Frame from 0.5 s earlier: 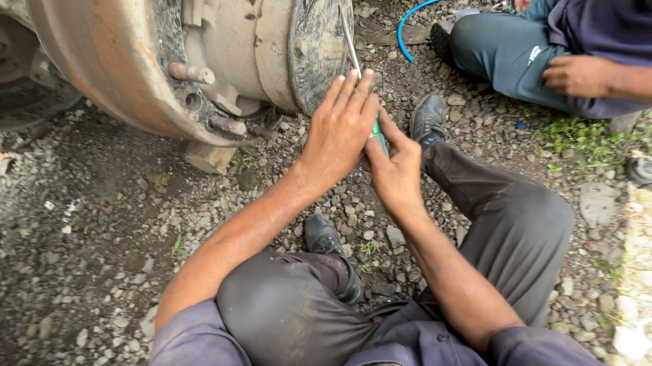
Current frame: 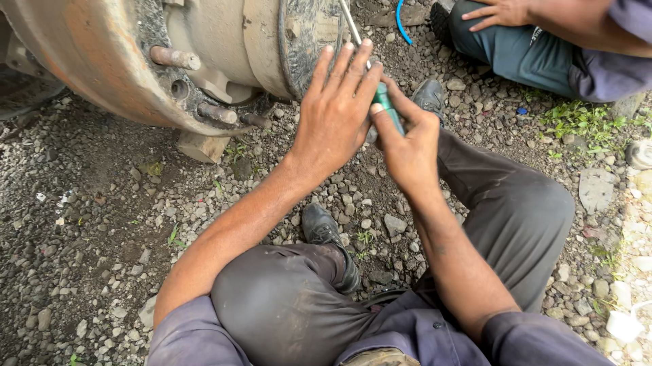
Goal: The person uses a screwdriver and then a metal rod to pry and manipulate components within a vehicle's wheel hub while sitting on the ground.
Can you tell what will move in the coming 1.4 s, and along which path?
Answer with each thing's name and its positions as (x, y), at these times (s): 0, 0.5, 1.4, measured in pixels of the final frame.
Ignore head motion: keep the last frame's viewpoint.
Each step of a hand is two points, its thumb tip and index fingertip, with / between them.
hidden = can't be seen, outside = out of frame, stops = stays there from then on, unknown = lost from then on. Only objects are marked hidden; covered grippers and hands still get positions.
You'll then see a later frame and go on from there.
right hand: (375, 109)/(382, 75) (382, 105)/(382, 74) (376, 125)/(382, 89)

